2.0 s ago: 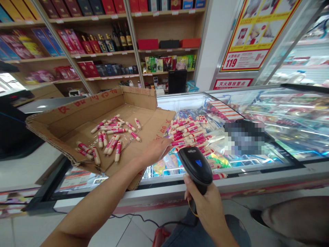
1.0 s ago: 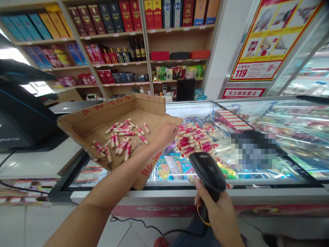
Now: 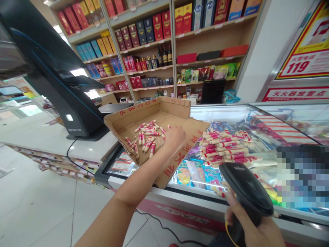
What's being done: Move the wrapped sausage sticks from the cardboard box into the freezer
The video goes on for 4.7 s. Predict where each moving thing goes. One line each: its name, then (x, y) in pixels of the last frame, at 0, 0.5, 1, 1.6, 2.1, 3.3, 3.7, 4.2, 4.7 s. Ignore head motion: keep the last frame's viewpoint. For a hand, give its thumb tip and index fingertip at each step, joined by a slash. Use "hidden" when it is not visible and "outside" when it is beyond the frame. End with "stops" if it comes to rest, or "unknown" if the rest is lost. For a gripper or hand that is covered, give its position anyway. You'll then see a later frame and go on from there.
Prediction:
black handheld barcode scanner: (246, 191) (241, 192) (236, 189) (222, 182) (218, 178) (231, 185) (245, 190) (247, 193) (243, 192)
pink-wrapped sausage stick: (164, 138) (167, 140) (177, 125) (192, 144) (196, 146) (201, 134) (217, 136) hidden hidden
left hand: (184, 132)/(180, 133) (168, 142)/(165, 145) (171, 131)/(172, 131) (190, 146)/(191, 145) (190, 148)/(191, 147) (197, 137)/(197, 140) (214, 138)/(212, 141) (183, 141)/(179, 140) (153, 154)/(153, 154)
right hand: (227, 194)/(228, 223) (223, 198)/(226, 226) (219, 196)/(223, 225) (208, 188)/(209, 204) (204, 183)/(204, 197) (214, 190)/(215, 210) (224, 196)/(227, 223) (225, 197)/(225, 220) (224, 197)/(226, 218)

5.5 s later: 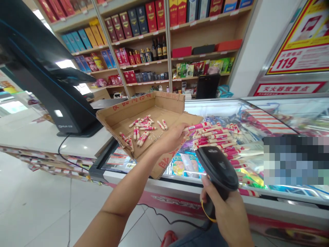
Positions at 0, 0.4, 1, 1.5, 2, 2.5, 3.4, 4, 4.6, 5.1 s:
black handheld barcode scanner: (217, 170) (223, 174) (217, 171) (216, 171) (220, 175) (238, 181) (220, 176) (216, 178) (217, 176) (213, 173)
pink-wrapped sausage stick: (194, 128) (201, 139) (203, 141) (202, 140) (196, 132) (210, 127) hidden hidden hidden hidden
pink-wrapped sausage stick: (160, 125) (160, 125) (160, 125) (160, 125) (160, 125) (160, 125) (161, 124) (175, 131) (196, 141) (199, 144)
left hand: (187, 132)/(191, 130) (193, 142)/(197, 139) (192, 143)/(194, 140) (194, 144)/(195, 141) (190, 136)/(192, 134) (209, 128)/(206, 134) (169, 126)/(162, 126) unknown
right hand: (202, 177)/(205, 200) (208, 180)/(208, 196) (203, 178)/(203, 189) (203, 177)/(202, 188) (207, 181)/(207, 191) (222, 187)/(222, 209) (205, 183)/(208, 207) (202, 184)/(202, 196) (202, 183)/(202, 194) (200, 179)/(200, 190)

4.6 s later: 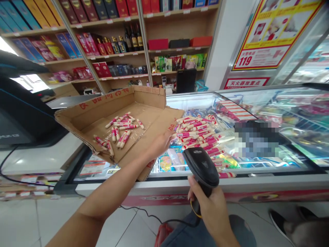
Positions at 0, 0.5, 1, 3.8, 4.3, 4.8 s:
black handheld barcode scanner: (202, 167) (198, 165) (199, 164) (206, 172) (214, 166) (210, 166)
pink-wrapped sausage stick: hidden hidden hidden (116, 136) (177, 115) (183, 129)
left hand: (172, 138)/(176, 134) (174, 141)/(175, 136) (174, 141)/(176, 136) (122, 141)/(126, 139) (172, 119)/(166, 125) (182, 130)/(176, 138)
right hand: (189, 177)/(190, 187) (186, 174)/(187, 184) (187, 173)/(188, 183) (194, 181)/(199, 205) (199, 176)/(203, 201) (197, 175)/(198, 189)

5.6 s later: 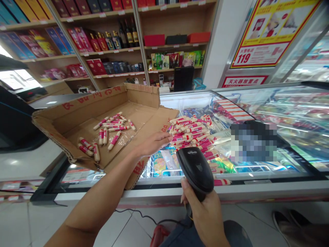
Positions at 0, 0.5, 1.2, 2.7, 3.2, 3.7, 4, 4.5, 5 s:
black handheld barcode scanner: (195, 171) (195, 171) (194, 171) hidden hidden (193, 169) (192, 167) (189, 169) (187, 168)
pink-wrapped sausage stick: (178, 137) (179, 138) (174, 130) (172, 118) stops
pink-wrapped sausage stick: (132, 125) (132, 125) (132, 125) (132, 124) (131, 123) (145, 116) (152, 118) (167, 134) (168, 136)
left hand: (175, 138)/(169, 146) (174, 138)/(167, 146) (171, 132)/(169, 139) (140, 127)/(131, 127) (132, 125)/(131, 130) (141, 121)/(139, 125) (149, 124)/(145, 128) (162, 132)/(157, 142) (164, 134)/(158, 144)

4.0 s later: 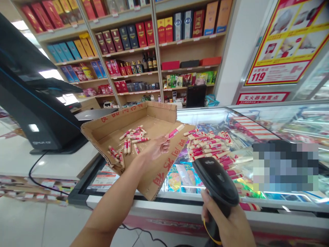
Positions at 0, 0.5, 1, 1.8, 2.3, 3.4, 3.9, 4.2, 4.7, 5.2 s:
black handheld barcode scanner: (216, 183) (213, 185) (210, 184) (209, 183) (223, 189) hidden hidden hidden (205, 190) (227, 186)
pink-wrapped sausage stick: (174, 132) (188, 147) (189, 149) (190, 150) (186, 140) (200, 126) hidden hidden hidden hidden
pink-wrapped sausage stick: hidden hidden hidden hidden hidden hidden hidden (132, 141) (148, 134) (197, 135)
left hand: (172, 137)/(167, 140) (185, 145)/(178, 155) (186, 147)/(179, 157) (186, 148)/(180, 157) (182, 139)/(178, 147) (200, 126)/(199, 129) (137, 140)/(137, 139) (134, 143)/(134, 142) (142, 136)/(143, 137) (190, 138)/(196, 135)
right hand: (201, 191)/(205, 216) (200, 193)/(202, 208) (197, 193)/(198, 206) (196, 192)/(197, 204) (210, 198)/(211, 212) unknown

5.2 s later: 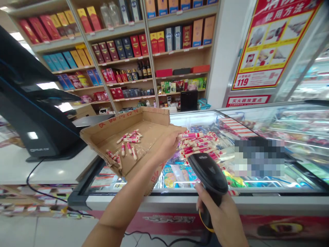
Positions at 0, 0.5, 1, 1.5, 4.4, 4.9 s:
black handheld barcode scanner: (208, 175) (209, 177) (206, 175) (207, 173) hidden (223, 181)
pink-wrapped sausage stick: (186, 135) (193, 149) (194, 151) (195, 150) hidden hidden
pink-wrapped sausage stick: hidden hidden hidden hidden (158, 142) (188, 142)
left hand: (180, 138)/(185, 136) (184, 152)/(188, 147) (184, 154)/(189, 148) (183, 153)/(188, 149) (154, 144)/(156, 152) (186, 143)/(179, 149)

